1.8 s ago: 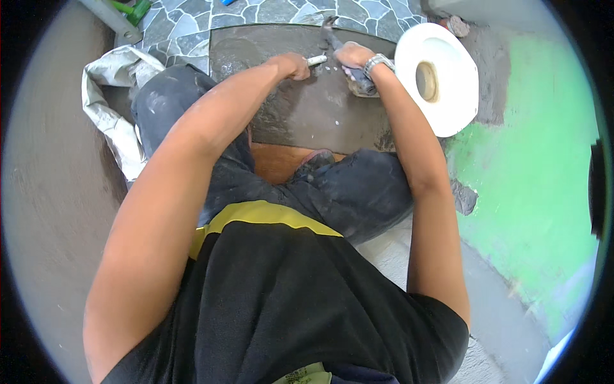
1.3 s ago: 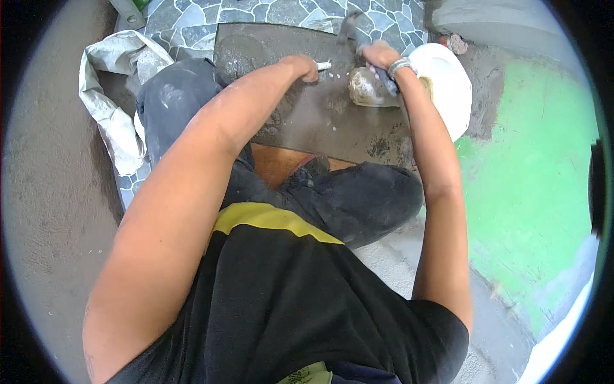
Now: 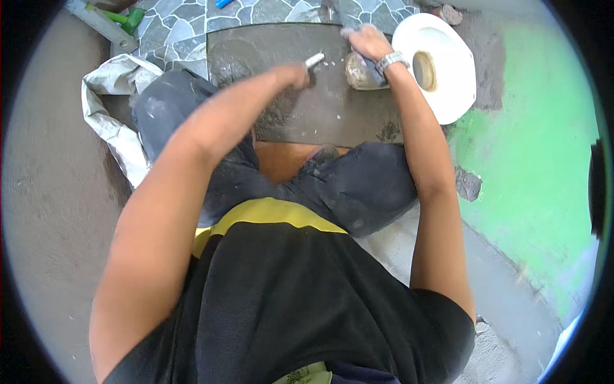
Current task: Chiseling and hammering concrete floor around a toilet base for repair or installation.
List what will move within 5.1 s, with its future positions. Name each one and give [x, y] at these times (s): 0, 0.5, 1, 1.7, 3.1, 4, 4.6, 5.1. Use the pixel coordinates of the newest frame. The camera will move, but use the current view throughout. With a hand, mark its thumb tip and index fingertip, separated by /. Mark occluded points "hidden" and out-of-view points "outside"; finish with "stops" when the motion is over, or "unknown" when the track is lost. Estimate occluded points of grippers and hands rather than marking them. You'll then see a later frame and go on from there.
claw hammer with gray handle: [353, 31] [345, 30] [359, 25] [349, 47] [343, 57] [336, 41] [337, 26] [340, 50]
left hand: [306, 75]/[301, 75] [293, 67]/[292, 70] [297, 69]/[294, 71] [304, 72]/[299, 74] [303, 82]/[296, 79] stops
right hand: [344, 29]/[356, 44] [336, 30]/[344, 43] [343, 24]/[350, 33] [340, 49]/[353, 51] [336, 48]/[347, 56] [331, 42]/[348, 48] [324, 18]/[337, 25] [335, 52]/[348, 55]

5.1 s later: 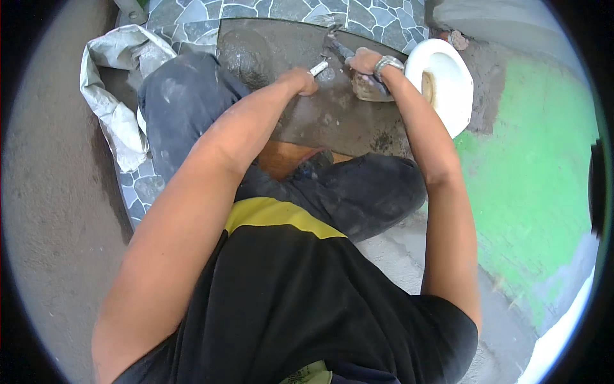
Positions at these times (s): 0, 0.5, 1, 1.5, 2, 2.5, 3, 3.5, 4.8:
claw hammer with gray handle: [352, 58] [352, 41] [361, 31] [361, 61] [349, 50] [363, 33] [373, 30] [355, 46] [354, 58]
right hand: [348, 59]/[359, 64] [350, 42]/[361, 50] [347, 29]/[357, 38] [353, 57]/[368, 64] [347, 50]/[362, 53] [354, 28]/[367, 38] [359, 27]/[369, 35] [349, 44]/[363, 54] [354, 60]/[368, 61]

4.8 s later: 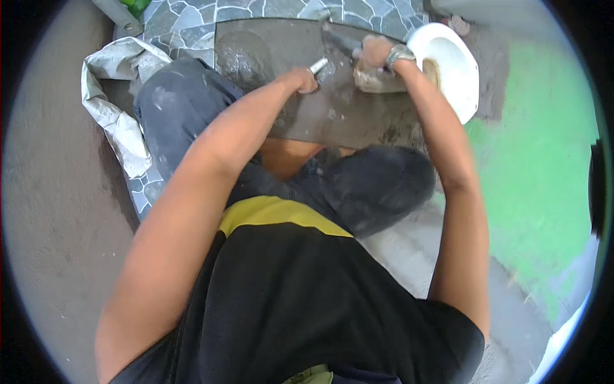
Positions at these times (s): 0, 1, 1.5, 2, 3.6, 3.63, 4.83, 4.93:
claw hammer with gray handle: [355, 49] [374, 40] [365, 42] [349, 56] [367, 50] [361, 43] [358, 43] [354, 20]
chisel with white handle: [315, 68] [313, 63] [311, 68] [312, 67] [327, 62] [322, 62] [322, 63] [311, 64]
left hand: [311, 79]/[306, 76] [309, 76]/[300, 75] [310, 80]/[305, 80] [307, 80]/[304, 76] [314, 75]/[317, 72] [310, 77]/[313, 73] [308, 74]/[309, 72] [299, 73]/[303, 70]
right hand: [354, 50]/[370, 51] [364, 31]/[368, 44] [358, 39]/[368, 44] [346, 54]/[356, 54] [360, 48]/[376, 51] [357, 41]/[373, 45] [350, 33]/[366, 40] [342, 20]/[360, 28]

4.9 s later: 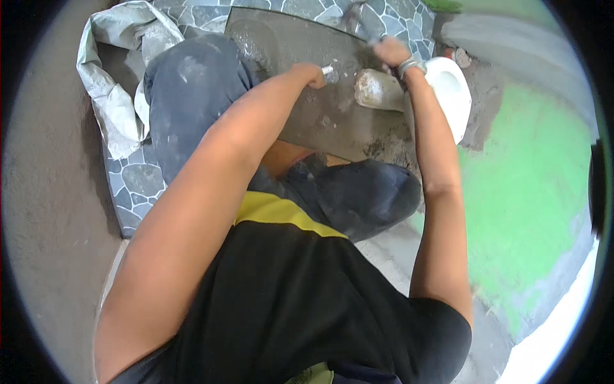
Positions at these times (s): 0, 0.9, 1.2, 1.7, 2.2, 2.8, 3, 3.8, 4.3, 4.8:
claw hammer with gray handle: [378, 42] [397, 39] [378, 60] [375, 66] [401, 81] [390, 69] [355, 52] [347, 36] [354, 52] [355, 47]
chisel with white handle: [324, 72] [327, 73] [331, 73] [323, 85] [326, 72] [323, 66] [316, 69] stops
left hand: [312, 79]/[314, 76] [318, 80]/[320, 77] [317, 83]/[318, 80] [314, 97]/[309, 91] [322, 85]/[310, 84] [319, 80]/[311, 79] [311, 86]/[304, 75] [316, 85]/[307, 75] [321, 89]/[313, 79] [313, 85]/[305, 75]
right hand: [369, 40]/[380, 51] [385, 34]/[392, 47] [371, 61]/[383, 72] [372, 69]/[381, 73] [394, 68]/[394, 83] [382, 61]/[387, 70] [353, 54]/[362, 52] [344, 39]/[353, 39] [353, 48]/[363, 49] [351, 49]/[363, 46]

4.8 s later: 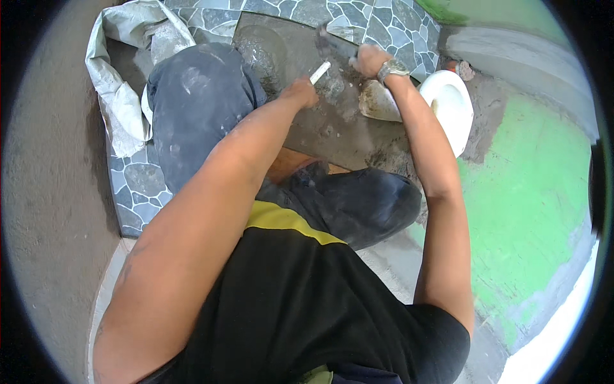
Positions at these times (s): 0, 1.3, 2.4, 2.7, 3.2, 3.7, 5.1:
claw hammer with gray handle: [353, 53] [354, 43] [373, 72] [387, 65] [370, 63] [367, 66] [382, 64]
right hand: [349, 55]/[361, 52] [348, 40]/[359, 42] [368, 71]/[375, 74] [379, 54]/[383, 66] [366, 58]/[371, 65] [363, 61]/[376, 67] [373, 54]/[379, 65]

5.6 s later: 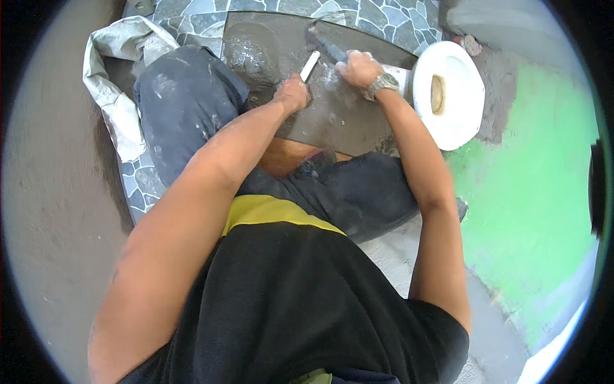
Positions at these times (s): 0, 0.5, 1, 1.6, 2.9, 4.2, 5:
claw hammer with gray handle: [342, 60] [336, 32] [331, 31] [341, 22] [352, 26] [393, 63] [374, 52]
chisel with white handle: [308, 69] [307, 69] [308, 65] [311, 64] [313, 61] [318, 55] [313, 78]
left hand: [300, 87]/[295, 79] [304, 84]/[297, 81] [301, 83]/[297, 77] [305, 83]/[302, 77] [299, 76]/[300, 71] [308, 67]/[300, 65] [305, 96]/[299, 86]
right hand: [339, 58]/[350, 54] [332, 38]/[343, 36] [326, 31]/[339, 30] [337, 28]/[348, 28] [340, 17]/[356, 23] [382, 44]/[382, 58] [361, 43]/[373, 49]

